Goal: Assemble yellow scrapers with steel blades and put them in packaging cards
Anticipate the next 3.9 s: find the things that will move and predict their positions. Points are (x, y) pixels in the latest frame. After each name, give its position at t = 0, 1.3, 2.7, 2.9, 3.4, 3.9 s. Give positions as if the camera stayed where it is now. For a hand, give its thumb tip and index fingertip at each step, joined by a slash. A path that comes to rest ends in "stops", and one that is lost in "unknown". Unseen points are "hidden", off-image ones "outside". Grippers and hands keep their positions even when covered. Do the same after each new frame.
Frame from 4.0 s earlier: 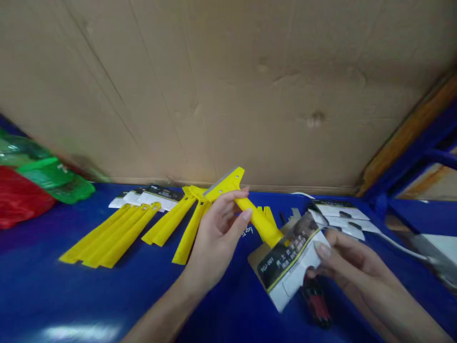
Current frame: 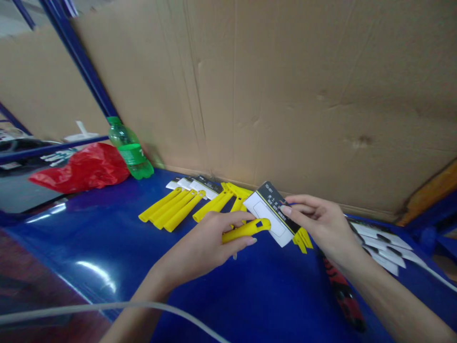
yellow scraper with steel blade: (243, 232) (193, 205) (185, 206) stops
black and white packaging card: (273, 212) (205, 188) (203, 184) stops
left hand: (255, 239)/(258, 222) (186, 214)/(195, 195) (246, 218)/(243, 201) (259, 216)/(258, 197) (268, 224)/(269, 214) (252, 213)/(256, 212)
right hand: (278, 208)/(280, 203) (210, 183)/(207, 182) (290, 203)/(281, 204) (303, 213)/(291, 211) (312, 227)/(305, 228) (328, 225)/(326, 221)

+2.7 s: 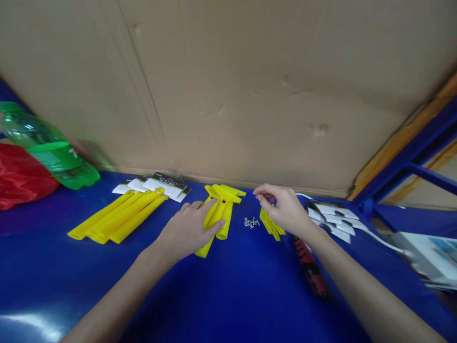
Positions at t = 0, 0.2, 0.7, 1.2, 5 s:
yellow scraper handle: (213, 227) (213, 227) (214, 217) (215, 207) (238, 210)
left hand: (218, 217)/(215, 200) (232, 214)/(230, 193) (241, 220)/(243, 209) (224, 212)/(229, 209) (250, 213)/(245, 202)
right hand: (261, 196)/(252, 198) (273, 204)/(263, 204) (281, 217)/(276, 219) (295, 212)/(294, 209) unknown

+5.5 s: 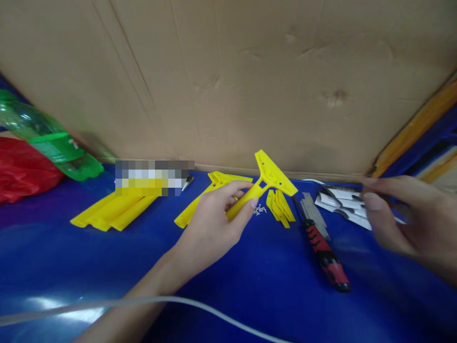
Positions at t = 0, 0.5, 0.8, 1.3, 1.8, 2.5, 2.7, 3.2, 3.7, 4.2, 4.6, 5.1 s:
yellow scraper handle: (245, 200) (256, 206) (283, 203) (297, 214) (288, 234) (255, 204) (256, 209) (256, 216) (255, 213) (255, 217) (254, 216) (243, 207)
steel blade: hidden hidden hidden hidden hidden (303, 182) (296, 185) (291, 196) (289, 204) (287, 209) (286, 208) (274, 203)
left hand: (256, 200)/(256, 187) (268, 209)/(268, 191) (299, 205)/(297, 190) (319, 199)/(303, 185) (314, 221)/(293, 202) (267, 204)/(265, 190) (267, 210)/(266, 195) (264, 221)/(268, 199) (245, 222)/(284, 211) (244, 223)/(280, 222) (242, 224)/(279, 216) (229, 214)/(268, 208)
right hand: (354, 190)/(345, 182) (309, 173)/(307, 175) (332, 193)/(329, 199) (318, 219)/(316, 213) (315, 224)/(325, 221) (299, 191)/(304, 190) (292, 194)/(298, 192) (287, 205)/(288, 199) (284, 215)/(282, 212) (275, 204)/(286, 206) (275, 206)/(289, 207) (275, 191)/(275, 192)

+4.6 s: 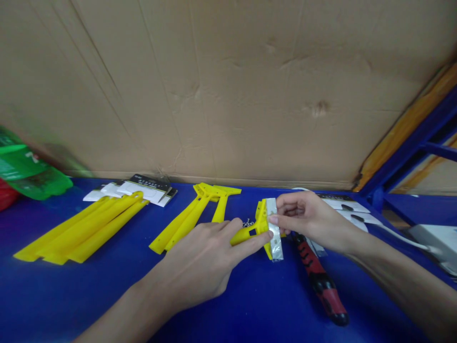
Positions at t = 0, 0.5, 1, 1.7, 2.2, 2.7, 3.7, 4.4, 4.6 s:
yellow scraper handle: (241, 235) (228, 227) (220, 233) (224, 236) (222, 234) (223, 234) (223, 233) (225, 233) (228, 233)
steel blade: (274, 229) (261, 221) (253, 226) (257, 228) (255, 225) (257, 225) (260, 219) (264, 222) (267, 225)
yellow clamp plate: hidden hidden (272, 217) (275, 216) (277, 204) (266, 212) (252, 221) (256, 224) (257, 227)
left hand: (228, 246)/(267, 235) (212, 236)/(256, 226) (206, 243)/(250, 231) (208, 245)/(252, 232) (208, 245)/(252, 230) (208, 244)/(253, 231) (212, 242)/(250, 231) (223, 244)/(246, 232) (224, 245)/(246, 232)
right hand: (261, 228)/(277, 227) (261, 208)/(262, 208) (277, 220)/(272, 215) (282, 217)/(276, 221) (273, 211)/(281, 207) (262, 221)/(263, 202) (248, 237)/(254, 225) (250, 245)/(261, 228) (251, 240)/(258, 233)

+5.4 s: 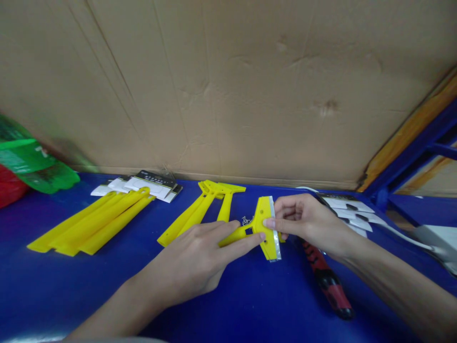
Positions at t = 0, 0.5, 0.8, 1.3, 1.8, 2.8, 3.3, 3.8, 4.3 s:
yellow scraper handle: (234, 236) (235, 236) (234, 236) (234, 236) (221, 220) (213, 215) (218, 219) (224, 225) (225, 227)
steel blade: (276, 228) (276, 229) (275, 230) (274, 229) (259, 213) (247, 209) (253, 215) (257, 223) (258, 225)
yellow clamp plate: (266, 229) (266, 230) (265, 230) (265, 230) (251, 213) (239, 209) (245, 215) (249, 223) (250, 224)
left hand: (225, 241)/(258, 238) (223, 241)/(259, 238) (224, 242)/(255, 238) (225, 243)/(254, 238) (215, 230)/(243, 219) (210, 227)/(236, 214) (216, 232)/(242, 220) (220, 237)/(245, 228) (219, 240)/(247, 230)
right hand: (258, 230)/(272, 228) (261, 234)/(275, 229) (262, 235)/(276, 231) (259, 231)/(269, 229) (261, 210)/(262, 214) (267, 220)/(257, 224) (271, 229)/(262, 232) (274, 233)/(272, 238) (276, 230)/(283, 233)

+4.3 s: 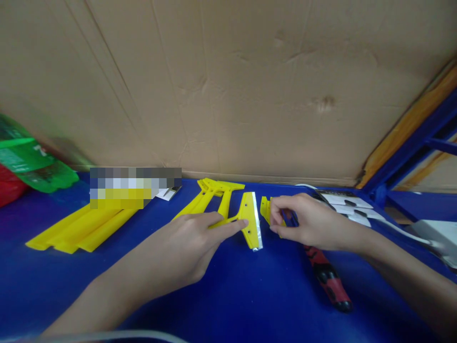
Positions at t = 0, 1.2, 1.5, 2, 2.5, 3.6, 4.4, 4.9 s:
yellow scraper handle: (224, 223) (234, 234) (233, 235) (234, 234) (234, 234) (231, 233) (220, 216) (214, 212)
steel blade: (257, 220) (274, 229) (275, 231) (275, 231) (274, 230) (275, 228) (255, 208) (248, 206)
yellow clamp plate: (249, 220) (266, 229) (265, 230) (266, 230) (265, 230) (265, 227) (246, 210) (240, 207)
small silver screw: hidden hidden (262, 213) hidden hidden (259, 209) (243, 195) (236, 193)
left hand: (218, 236)/(246, 225) (221, 243)/(258, 237) (226, 244)/(259, 237) (224, 246)/(259, 238) (222, 245)/(259, 237) (223, 243)/(257, 231) (215, 229)/(242, 216) (210, 224)/(237, 212)
right hand: (275, 225)/(282, 228) (262, 210)/(262, 198) (261, 205)/(260, 199) (257, 213)/(256, 199) (256, 213)/(257, 198) (257, 221)/(254, 196) (265, 204)/(261, 204) (266, 220)/(256, 223)

